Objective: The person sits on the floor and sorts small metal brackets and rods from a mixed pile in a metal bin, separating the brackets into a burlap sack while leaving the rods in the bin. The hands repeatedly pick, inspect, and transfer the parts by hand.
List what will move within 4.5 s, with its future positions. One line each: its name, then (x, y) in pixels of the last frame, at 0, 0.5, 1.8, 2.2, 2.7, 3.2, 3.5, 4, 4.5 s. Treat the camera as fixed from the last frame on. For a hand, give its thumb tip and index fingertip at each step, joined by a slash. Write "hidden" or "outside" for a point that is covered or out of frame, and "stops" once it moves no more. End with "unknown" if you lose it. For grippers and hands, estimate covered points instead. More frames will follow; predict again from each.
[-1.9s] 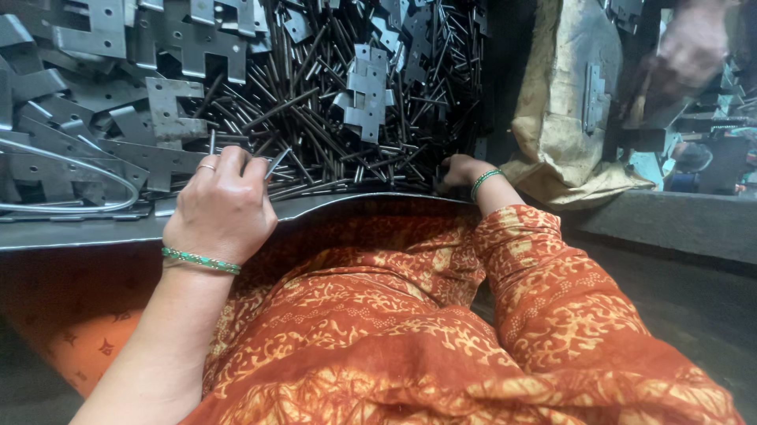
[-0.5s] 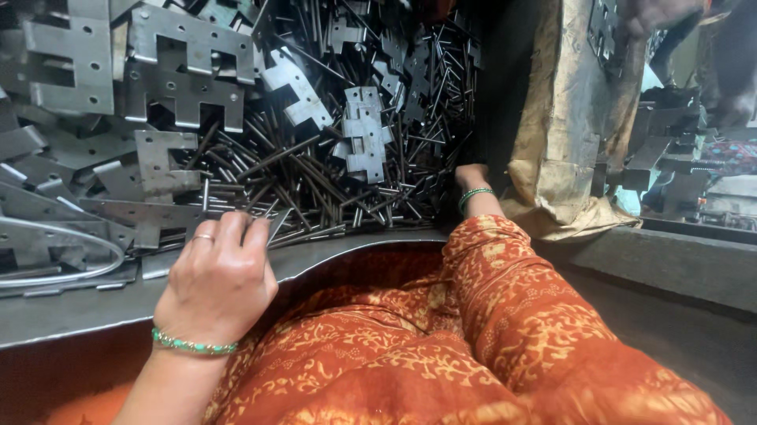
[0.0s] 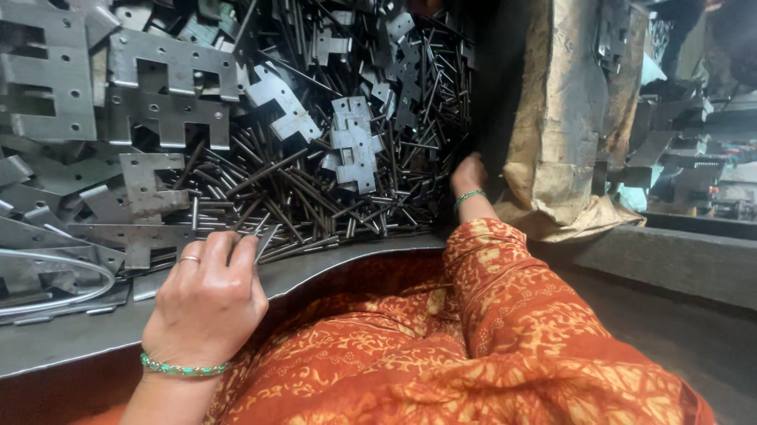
notched steel hinge bracket: hidden (416, 148) (391, 231) (391, 231) (391, 231) (391, 231) hidden hidden hidden
notched steel hinge bracket: hidden hidden (518, 168) (435, 165) (375, 169) stops
notched steel hinge bracket: hidden hidden hidden hidden hidden (398, 211) (399, 221) (402, 242) (402, 242)
notched steel hinge bracket: hidden hidden hidden hidden hidden (441, 210) (437, 222) (464, 212) (447, 206)
bent steel hinge bracket: (265, 242) (271, 243) (301, 266) (296, 265) (299, 265) (294, 270) (295, 272) (328, 221) (358, 180)
left hand: (244, 263)/(248, 241) (247, 267)/(252, 243) (258, 265)/(259, 246) (261, 263)/(254, 249) (263, 262)/(258, 249) (265, 254)/(257, 243) (268, 245)/(262, 229) (299, 154)/(297, 155) (306, 187)/(310, 160)
right hand: (468, 161)/(471, 160) (474, 124)/(477, 124) (457, 150)/(455, 142) (423, 144)/(424, 125) (445, 207)/(445, 201) (436, 205)/(431, 192) (428, 203)/(422, 192) (435, 192)/(439, 181) (422, 179)/(423, 170)

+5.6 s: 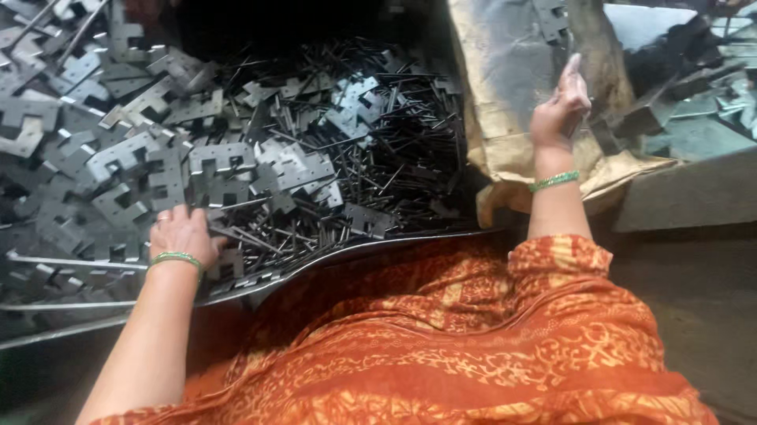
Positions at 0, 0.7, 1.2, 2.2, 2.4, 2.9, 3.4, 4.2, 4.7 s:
notched steel hinge bracket: (572, 73) (522, 103) (522, 103) (522, 103) (522, 103) hidden hidden hidden hidden
bent steel hinge bracket: (570, 73) (515, 103) (515, 103) (515, 103) (515, 103) hidden hidden hidden hidden
notched steel hinge bracket: hidden hidden (365, 177) (381, 185) (400, 183) (306, 208) (548, 69) hidden hidden
bent steel hinge bracket: hidden (221, 219) (263, 220) (242, 225) (228, 228) (293, 210) (546, 69) (516, 105) (516, 105)
notched steel hinge bracket: hidden hidden hidden hidden hidden hidden hidden (282, 152) (341, 201)
bent steel hinge bracket: hidden hidden hidden hidden hidden hidden hidden (150, 184) (215, 182)
left hand: (225, 242)/(200, 215) (240, 238)/(219, 221) (264, 208)/(269, 206) (238, 221)/(238, 220) (219, 234)/(225, 223) (283, 178)/(307, 177) (225, 213)/(213, 184) (171, 180)/(177, 186) (229, 202)/(224, 182)
right hand: (558, 98)/(575, 58) (304, 176)/(284, 155) (363, 186)/(360, 166) (378, 191)/(383, 181) (404, 163)/(406, 163) (315, 216)/(290, 182) (551, 102)/(560, 64) (306, 189)/(283, 168) (363, 196)/(357, 182)

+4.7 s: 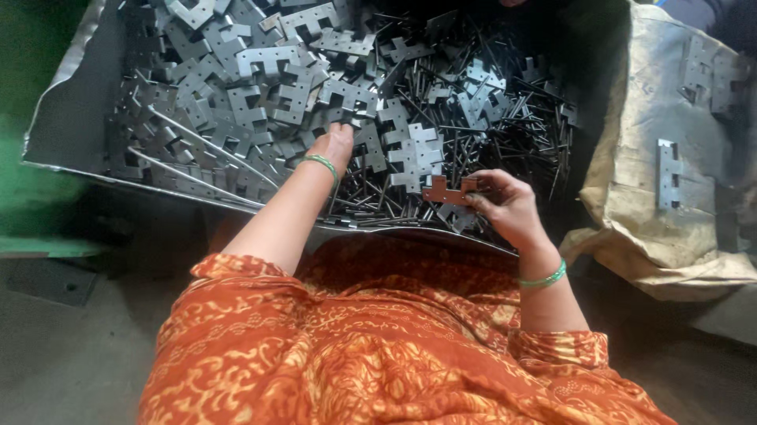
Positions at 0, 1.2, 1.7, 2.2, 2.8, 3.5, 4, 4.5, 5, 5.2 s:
notched steel hinge bracket: (450, 190) (441, 191) (695, 167) hidden hidden hidden hidden hidden hidden hidden
bent steel hinge bracket: (339, 125) (439, 186) (693, 165) hidden hidden hidden hidden hidden hidden hidden
bent steel hinge bracket: hidden hidden (291, 103) (334, 138) (345, 152) (381, 175) (556, 164) (685, 164) (695, 166) (695, 166)
notched steel hinge bracket: hidden hidden hidden hidden (411, 152) (387, 177) (560, 171) (690, 167) (705, 167) (705, 167)
bent steel hinge bracket: hidden hidden hidden hidden hidden hidden (331, 168) (345, 142) (320, 83) (360, 126)
left hand: (341, 148)/(346, 129) (333, 180)/(322, 159) (292, 174)/(278, 152) (318, 153)/(319, 147) (332, 170)/(334, 153) (376, 144)/(406, 160) (309, 171)/(313, 158) (312, 137)/(315, 125) (337, 103)/(337, 95) (370, 154)/(349, 145)
right hand: (473, 195)/(473, 180) (452, 209)/(448, 184) (682, 177)/(693, 154) (580, 132)/(578, 118) (424, 165)/(426, 154) (402, 198)/(389, 158) (540, 187)/(543, 158) (681, 166)/(679, 157) (409, 174)/(417, 130) (423, 147)/(429, 141)

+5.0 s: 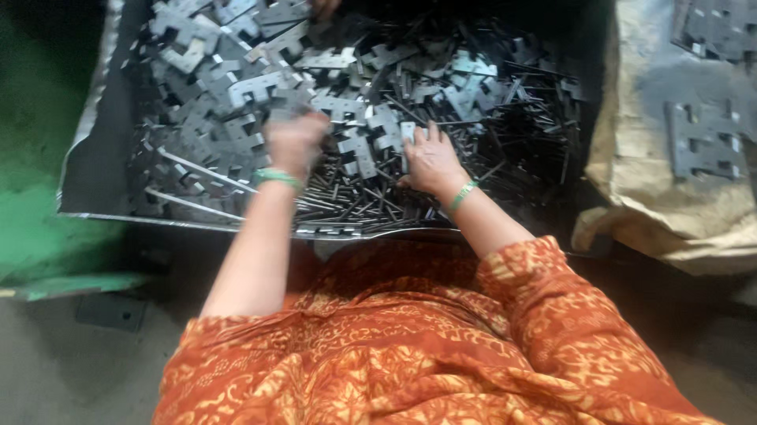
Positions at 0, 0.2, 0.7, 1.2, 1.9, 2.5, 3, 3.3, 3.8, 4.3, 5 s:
bent steel hinge bracket: (296, 112) (348, 143) (330, 160) (363, 174) outside (714, 146) (714, 146) (714, 146) (714, 146) (714, 146) hidden
notched steel hinge bracket: (409, 137) (414, 124) (482, 158) (370, 181) outside (725, 146) (725, 146) (725, 146) (725, 146) (725, 146) hidden
bent steel hinge bracket: hidden hidden hidden hidden (304, 142) (314, 172) (228, 138) (318, 121) (333, 145) (396, 175) outside
notched steel hinge bracket: hidden hidden hidden hidden hidden (385, 128) (379, 190) (459, 199) (486, 180) (402, 179) outside
left hand: (321, 126)/(321, 117) (365, 168)/(344, 161) (345, 146)/(353, 145) (366, 149)/(396, 169) (301, 169)/(308, 153) (295, 151)/(293, 137) (182, 124)/(189, 121) (319, 126)/(324, 111) (338, 153)/(334, 140) (385, 143)/(402, 155) (330, 137)/(331, 127)
right hand: (405, 182)/(407, 138) (416, 153)/(421, 146) (475, 166)/(469, 154) (391, 204)/(380, 172) outside (398, 169)/(385, 142) (394, 197)/(383, 190) (484, 206)/(488, 192) (484, 206)/(485, 175) (413, 205)/(409, 171) outside

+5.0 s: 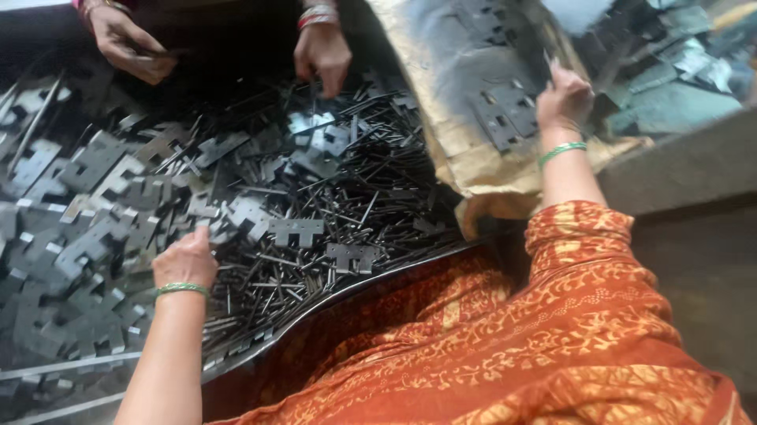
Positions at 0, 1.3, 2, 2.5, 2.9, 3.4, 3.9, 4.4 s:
bent steel hinge bracket: (203, 229) (217, 245) (292, 246) (497, 56) hidden hidden hidden hidden
notched steel hinge bracket: hidden (371, 189) (300, 246) (500, 56) hidden hidden hidden hidden
bent steel hinge bracket: hidden hidden hidden (173, 243) (218, 284) (154, 280) (276, 258) (162, 277)
notched steel hinge bracket: hidden hidden hidden hidden hidden (236, 204) (340, 230) (354, 202)
left hand: (204, 246)/(201, 236) (230, 261)/(231, 245) (256, 249)/(249, 245) (190, 271)/(176, 249) (233, 276)/(219, 270) (170, 273)/(177, 266) (277, 252)/(272, 245) (178, 252)/(178, 248)
right hand: (548, 86)/(552, 68) (381, 197)/(366, 190) (304, 243)/(289, 211) (498, 74)/(489, 38) (364, 121)/(354, 112) (269, 211)/(270, 209) (371, 212)/(363, 200) (371, 182)/(365, 166)

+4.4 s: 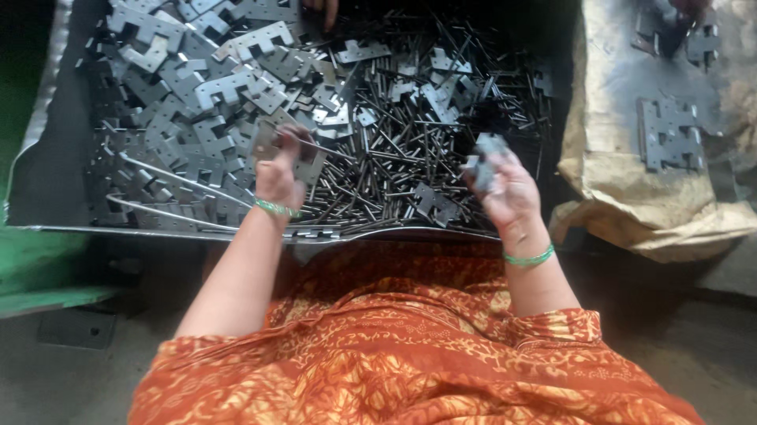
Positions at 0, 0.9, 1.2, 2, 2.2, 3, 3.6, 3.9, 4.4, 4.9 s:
notched steel hinge bracket: (436, 204) (436, 204) (436, 204) (456, 186) (521, 155) (467, 174) (733, 119) hidden hidden hidden
bent steel hinge bracket: (287, 149) (668, 104) (684, 124) (684, 124) (684, 124) hidden hidden hidden hidden hidden
notched steel hinge bracket: (485, 163) (674, 106) (693, 125) (693, 125) (693, 125) hidden hidden hidden hidden hidden
bent steel hinge bracket: hidden hidden (311, 151) (397, 192) (298, 147) (454, 175) (734, 116) hidden hidden hidden
bent steel hinge bracket: hidden hidden hidden hidden hidden hidden (334, 200) (293, 174) (340, 204) (348, 205)
left hand: (296, 136)/(298, 133) (293, 149)/(290, 125) (309, 159)/(315, 150) (382, 185)/(382, 185) (305, 124)/(309, 124) (304, 134)/(276, 132) (337, 202)/(341, 178) (307, 166)/(312, 146) (338, 215)/(340, 190) (341, 213)/(342, 193)
right hand: (494, 155)/(495, 138) (633, 130)/(646, 124) (586, 136)/(584, 111) (466, 190)/(454, 181) (540, 140)/(546, 130) (466, 182)/(461, 153) (715, 137)/(749, 99) (631, 119)/(621, 109) (500, 191)/(516, 150) (515, 194)/(509, 175)

